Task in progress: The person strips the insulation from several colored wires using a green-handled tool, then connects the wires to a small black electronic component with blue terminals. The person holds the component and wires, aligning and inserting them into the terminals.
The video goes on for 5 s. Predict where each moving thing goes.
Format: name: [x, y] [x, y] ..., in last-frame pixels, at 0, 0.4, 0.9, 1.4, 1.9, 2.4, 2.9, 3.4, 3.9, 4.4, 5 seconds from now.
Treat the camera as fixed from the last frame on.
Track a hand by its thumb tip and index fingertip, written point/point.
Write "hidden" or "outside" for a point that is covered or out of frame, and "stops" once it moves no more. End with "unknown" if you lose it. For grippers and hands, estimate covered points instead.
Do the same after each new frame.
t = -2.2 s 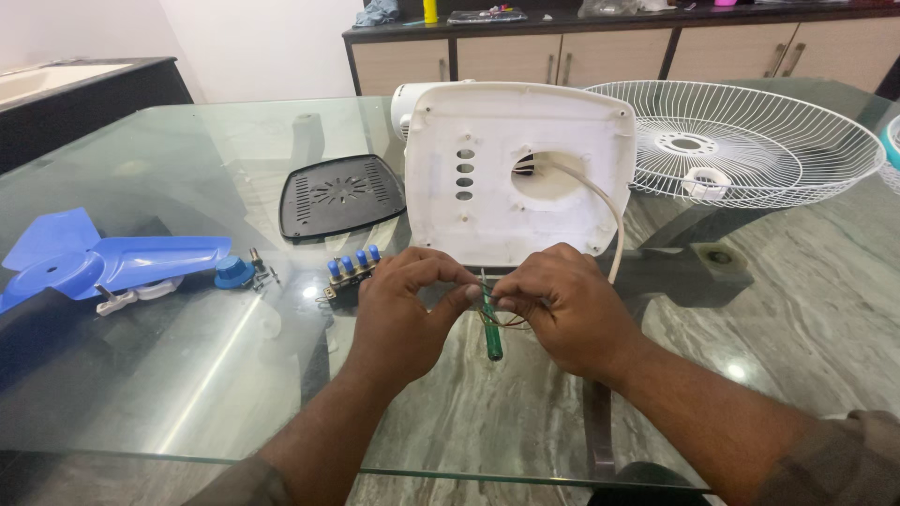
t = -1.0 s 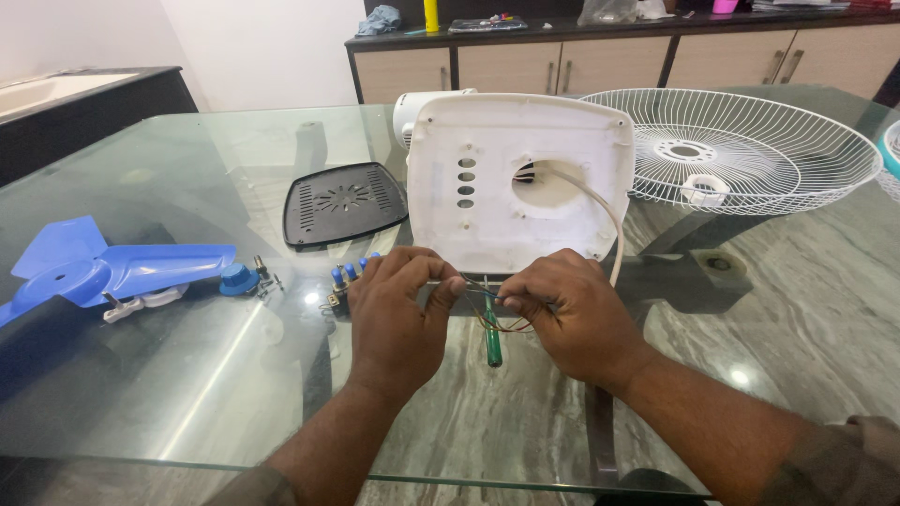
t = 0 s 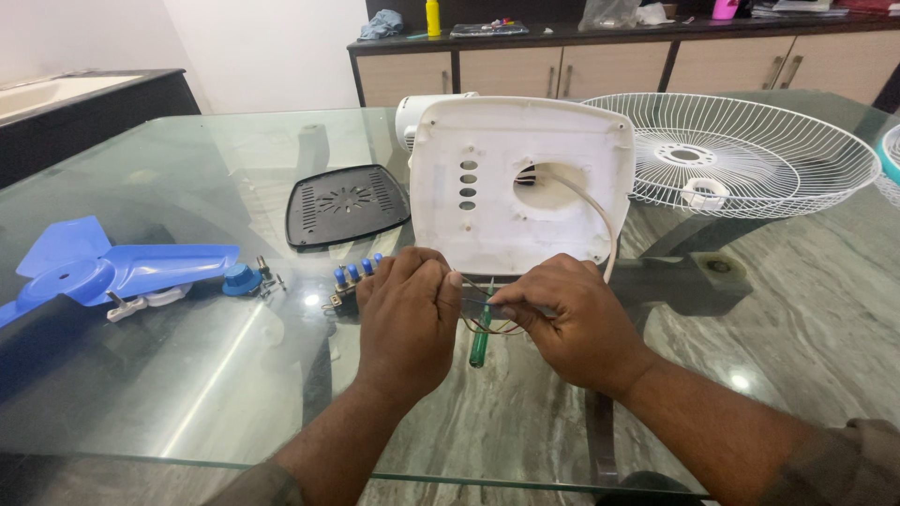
left hand: [457, 275]/[449, 293] [455, 272]/[440, 307] [478, 295]/[467, 290] [456, 280]/[448, 285] [474, 295]/[463, 270] [469, 290]/[460, 289] [461, 276]/[448, 294] [483, 292]/[452, 271] [471, 285]/[458, 295] [439, 266]/[438, 302] [471, 283]/[457, 294]

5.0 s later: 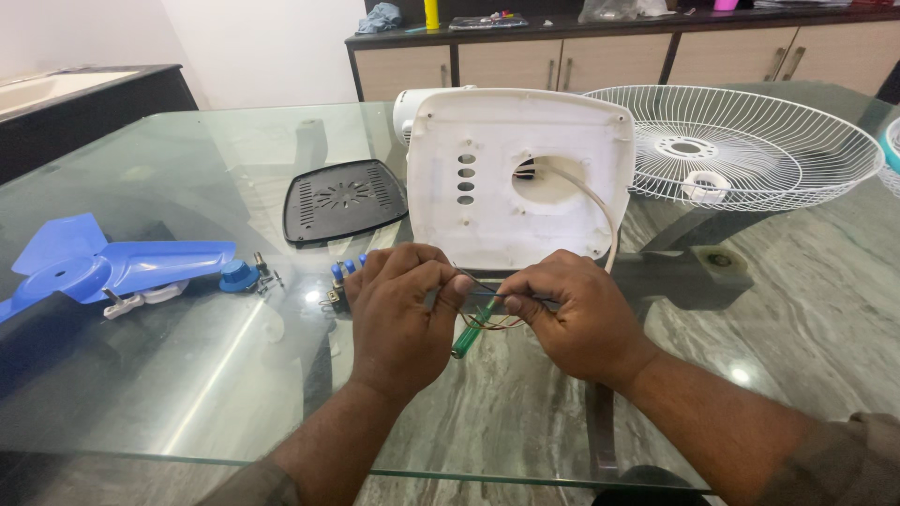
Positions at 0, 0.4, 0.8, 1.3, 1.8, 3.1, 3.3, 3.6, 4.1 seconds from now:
left hand: [469, 279]/[456, 291] [442, 259]/[435, 291] [434, 252]/[421, 307] [429, 251]/[425, 296] [461, 283]/[459, 281] [460, 279]/[463, 265] [457, 278]/[451, 279] [469, 285]/[458, 289] [474, 286]/[461, 298]
right hand: [503, 306]/[504, 301] [502, 305]/[503, 298] [511, 295]/[510, 279] [519, 305]/[523, 296] [505, 302]/[508, 299] [508, 300]/[514, 300] [500, 308]/[504, 292] [493, 314]/[500, 306] [492, 313]/[500, 308]

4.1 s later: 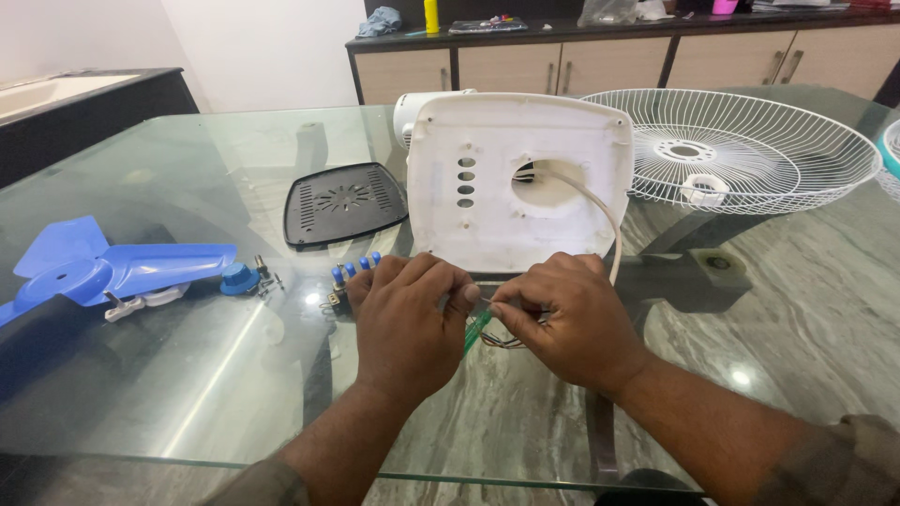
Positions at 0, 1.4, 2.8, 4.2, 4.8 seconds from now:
left hand: [475, 288]/[462, 299] [427, 250]/[421, 308] [490, 307]/[479, 306] [484, 300]/[473, 302] [464, 280]/[447, 290]
right hand: [492, 314]/[501, 309] [508, 306]/[501, 297] [493, 326]/[495, 319] [503, 310]/[515, 302] [491, 327]/[503, 288]

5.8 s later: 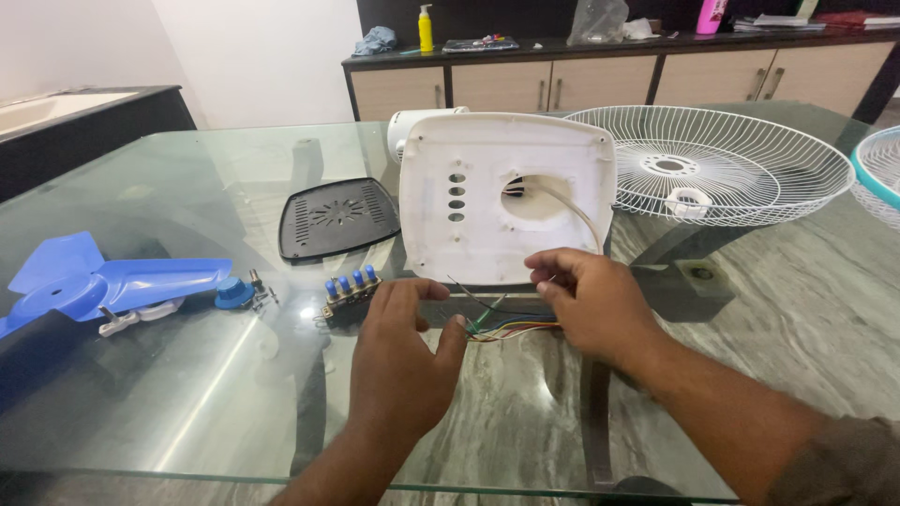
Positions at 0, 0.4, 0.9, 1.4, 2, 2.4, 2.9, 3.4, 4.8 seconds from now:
bundle of colored wires: [512, 322] [513, 322] [526, 284] [520, 307] [547, 313] [529, 321] [496, 309] stops
green-handled screwdriver: [475, 326] [483, 317] [467, 319] [452, 321] [442, 296] stops
left hand: [458, 326]/[436, 300] [525, 356]/[527, 366] [519, 310]/[503, 302] [468, 324]/[449, 300] [502, 347]/[440, 279] [482, 344]/[470, 332] [452, 300]/[442, 318] [462, 313]/[443, 322] [447, 293]/[427, 301]
right hand: [542, 288]/[532, 267] [536, 327]/[541, 322] [537, 290]/[524, 278] [539, 309]/[538, 289] [552, 289]/[546, 273] [580, 275]/[578, 249] [539, 326]/[533, 298] [529, 319]/[538, 313] [537, 323]/[536, 308]

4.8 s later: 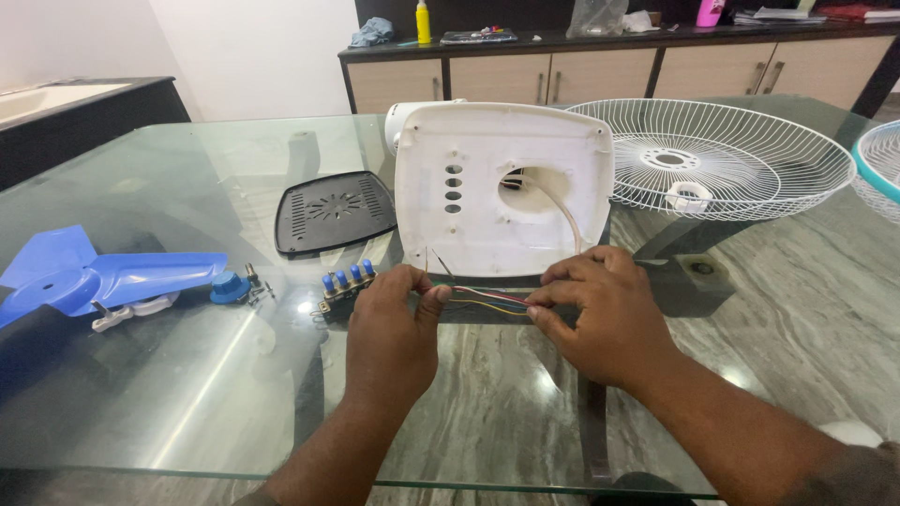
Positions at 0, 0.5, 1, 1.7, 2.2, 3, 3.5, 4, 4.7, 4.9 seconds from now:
bundle of colored wires: [492, 299] [495, 306] [495, 306] [503, 313] [504, 314] [495, 299] [497, 306] [487, 320] [523, 293] [532, 292]
black switch with blue buttons: [350, 285] [350, 285] [350, 285] [350, 285] [350, 285] [350, 285] [350, 285] [350, 285] [398, 265] [474, 304]
left hand: [447, 286]/[427, 294] [460, 309]/[433, 307] [443, 296]/[402, 266] [479, 330]/[462, 329] [461, 324]/[452, 314] [452, 297]/[443, 285] [452, 310]/[400, 260] [473, 329]/[434, 289] [393, 284]/[384, 258] [458, 319]/[458, 289]
right hand: [538, 317]/[537, 301] [527, 319]/[531, 310] [532, 316]/[536, 306] [533, 319]/[534, 302] [534, 315]/[536, 303] [532, 316]/[531, 299] [529, 316]/[530, 254] [491, 345]/[494, 329] [528, 291]/[529, 299] [535, 284]/[526, 294]

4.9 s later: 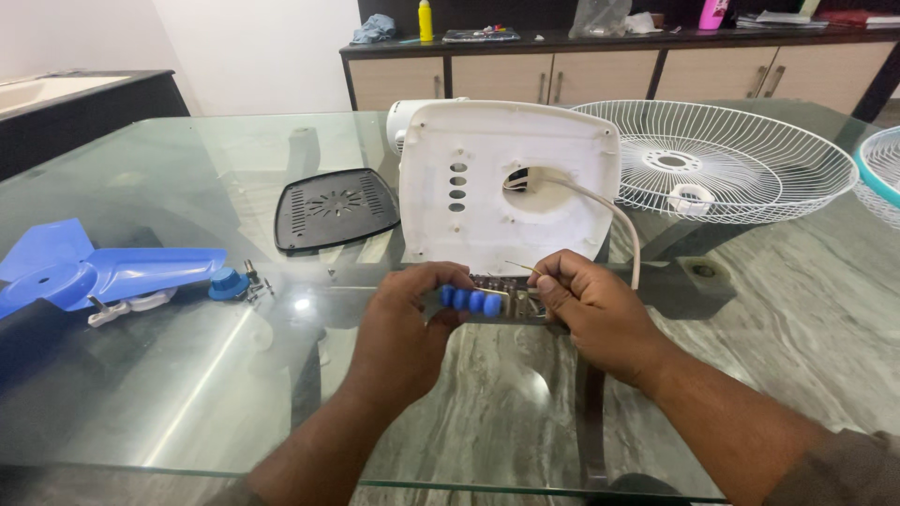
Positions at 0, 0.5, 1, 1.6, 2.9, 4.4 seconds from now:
bundle of colored wires: [534, 291] [529, 302] [522, 301] [518, 298] [513, 305] [516, 308]
black switch with blue buttons: [478, 301] [492, 303] [488, 290] [465, 270] [480, 284] [492, 300]
left hand: [460, 316]/[461, 286] [470, 316]/[471, 290] [493, 321]/[470, 276] [458, 298]/[449, 266] [481, 315]/[458, 279] [514, 339]/[483, 306]
right hand: [538, 283]/[529, 292] [533, 294]/[525, 305] [528, 301]/[518, 308] [531, 292]/[515, 279] [523, 298]/[511, 297] [511, 326]/[511, 325]

